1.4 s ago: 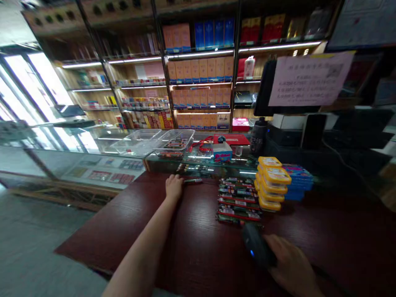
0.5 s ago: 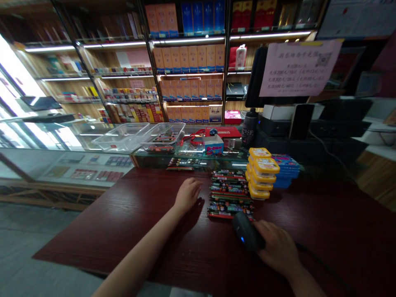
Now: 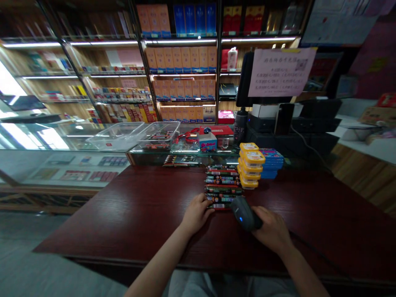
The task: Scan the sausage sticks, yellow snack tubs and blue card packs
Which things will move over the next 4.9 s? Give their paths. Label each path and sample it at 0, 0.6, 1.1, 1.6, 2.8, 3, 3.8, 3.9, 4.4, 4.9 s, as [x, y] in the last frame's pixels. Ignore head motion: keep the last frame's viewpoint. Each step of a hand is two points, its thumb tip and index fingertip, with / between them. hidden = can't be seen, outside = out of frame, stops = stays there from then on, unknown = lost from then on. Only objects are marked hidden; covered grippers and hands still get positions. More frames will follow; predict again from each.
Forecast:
dark handheld barcode scanner: [245, 214] [255, 219] [251, 226] [253, 228] [236, 225] [237, 224] [241, 216] [243, 213] [257, 211] [242, 221]
dark wrapped sausage stick: [223, 207] [227, 203] [221, 198] [221, 198] [176, 170] stops
dark wrapped sausage stick: [224, 204] [224, 204] [224, 204] [224, 204] [224, 204] [224, 204] [224, 206] [225, 208] [226, 210] [204, 192]
left hand: [214, 210]/[214, 204] [215, 211]/[215, 207] [214, 210]/[211, 208] [214, 210]/[212, 207] [174, 172]/[176, 170] [177, 172]/[179, 168] [211, 203]/[213, 203] [213, 206]/[216, 205] [213, 213]/[217, 208] [200, 197]/[199, 196]
right hand: [254, 222]/[248, 213] [257, 234]/[253, 219] [249, 241]/[246, 231] [255, 242]/[249, 230] [247, 226]/[240, 217] [246, 226]/[240, 217] [248, 222]/[244, 212] [251, 219]/[248, 210] [262, 224]/[260, 215] [238, 238]/[236, 225]

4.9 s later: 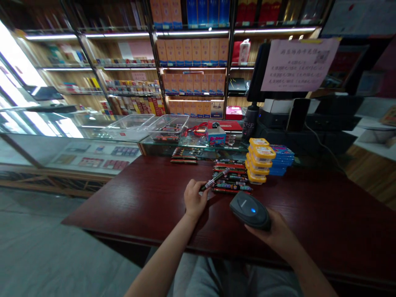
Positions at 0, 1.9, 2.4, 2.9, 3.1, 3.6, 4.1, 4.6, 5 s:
dark handheld barcode scanner: [249, 210] [245, 204] [245, 203] [245, 205] [245, 205] [243, 204] [243, 204] [259, 194] [249, 199]
dark wrapped sausage stick: [212, 181] [186, 163] stops
dark wrapped sausage stick: [231, 192] [231, 192] [231, 192] [231, 192] [232, 189] [231, 184] [235, 184] [232, 177] [223, 172]
left hand: [208, 187]/[207, 185] [183, 164]/[185, 163] [203, 172]/[205, 168] [218, 187]/[224, 179] [217, 186]/[222, 182] [216, 188]/[221, 183] [224, 192]/[227, 186] [220, 186]/[220, 178] [215, 183]/[215, 179]
right hand: [245, 225]/[243, 214] [253, 210]/[249, 201] [254, 209]/[249, 201] [253, 211]/[250, 203] [253, 210]/[250, 202] [252, 211]/[248, 203] [250, 210]/[247, 203] [259, 205]/[259, 194] [245, 211]/[245, 201]

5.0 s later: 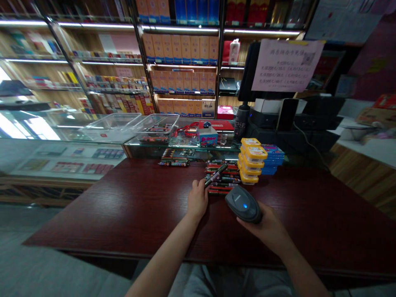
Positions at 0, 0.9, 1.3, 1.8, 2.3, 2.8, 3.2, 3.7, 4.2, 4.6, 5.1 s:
dark wrapped sausage stick: [215, 175] [190, 172] [173, 170] stops
dark wrapped sausage stick: [223, 192] [223, 192] [223, 192] [223, 192] [223, 192] [226, 198] [213, 177] [213, 179] [194, 172] [172, 172] [173, 171]
left hand: [207, 187]/[207, 182] [186, 176]/[188, 170] [164, 172]/[166, 168] [170, 168]/[172, 167] [208, 186]/[209, 187] [214, 201]/[216, 196] [207, 188]/[206, 185] [207, 189]/[206, 186] [183, 179]/[185, 177] [160, 175]/[163, 171] [170, 171]/[172, 170]
right hand: [240, 217]/[239, 205] [249, 210]/[245, 202] [249, 211]/[244, 203] [248, 210]/[244, 202] [251, 208]/[248, 201] [252, 209]/[251, 201] [248, 212]/[245, 201] [236, 221]/[233, 210] [247, 212]/[242, 204] stops

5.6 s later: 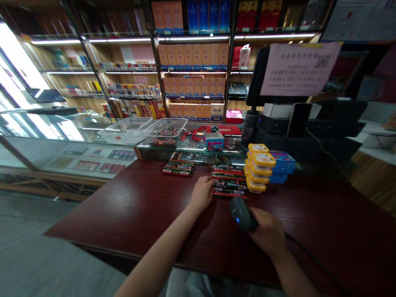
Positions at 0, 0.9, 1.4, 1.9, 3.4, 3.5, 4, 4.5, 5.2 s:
dark handheld barcode scanner: [243, 214] [243, 212] [236, 207] [240, 209] [240, 212] [241, 212] [242, 212] [244, 213] [243, 204]
dark wrapped sausage stick: [230, 196] [215, 175] [214, 176] [212, 177] [175, 177] stops
dark wrapped sausage stick: hidden [225, 195] [225, 195] [225, 195] [225, 195] [225, 195] [228, 199] [216, 180] [210, 180]
right hand: [252, 222]/[247, 213] [249, 221]/[246, 211] [235, 218]/[233, 207] [246, 216]/[244, 209] [249, 218]/[245, 211] [249, 218]/[246, 211] [249, 218]/[246, 211] [250, 220]/[247, 210] [239, 214]/[238, 204]

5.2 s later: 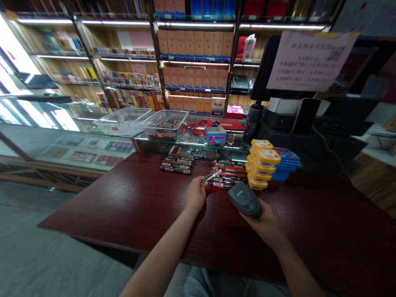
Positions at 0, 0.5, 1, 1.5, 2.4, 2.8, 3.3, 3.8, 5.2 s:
dark handheld barcode scanner: [245, 200] [245, 204] [244, 206] [243, 207] [246, 206] [245, 205] [240, 210] [243, 206] [246, 211]
dark wrapped sausage stick: [212, 176] [210, 177] [178, 177] [176, 176] stops
dark wrapped sausage stick: [227, 186] [227, 186] [227, 186] [227, 186] [230, 190] [222, 173] [217, 173] [218, 174] [176, 183]
left hand: [205, 184]/[206, 180] [205, 184]/[206, 179] [169, 176]/[173, 171] [168, 176]/[170, 171] [214, 192]/[220, 188] [210, 185]/[212, 180] [209, 185]/[209, 181] [208, 185]/[210, 180] [173, 179]/[176, 177]
right hand: [242, 211]/[241, 201] [251, 213]/[249, 204] [249, 214]/[249, 206] [248, 214]/[248, 206] [253, 214]/[250, 205] [251, 215]/[249, 205] [242, 222]/[239, 210] [250, 216]/[248, 209] [256, 218]/[252, 208]

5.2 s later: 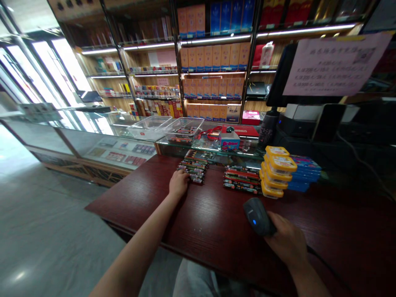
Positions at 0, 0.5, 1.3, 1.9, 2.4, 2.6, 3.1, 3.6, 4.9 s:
dark handheld barcode scanner: [258, 217] [258, 215] [258, 216] [257, 216] [260, 207] [257, 209] [256, 212] [257, 216] [255, 217]
dark wrapped sausage stick: [241, 189] [241, 189] [243, 192] [244, 194] [233, 178] [232, 179] [235, 179] [210, 172] [187, 182]
left hand: [188, 179]/[191, 178] [223, 188]/[228, 184] [233, 193]/[235, 190] [233, 197]/[234, 194] [227, 187]/[226, 184] [226, 187]/[225, 184] [226, 187]/[227, 183] [199, 176]/[203, 171] [229, 183]/[232, 178]
right hand: [268, 226]/[264, 215] [268, 225]/[263, 215] [265, 224]/[262, 214] [265, 225]/[261, 216] [256, 217]/[255, 207] [255, 222]/[252, 211] [265, 221]/[262, 213] [267, 226]/[263, 216] [266, 226]/[260, 216]

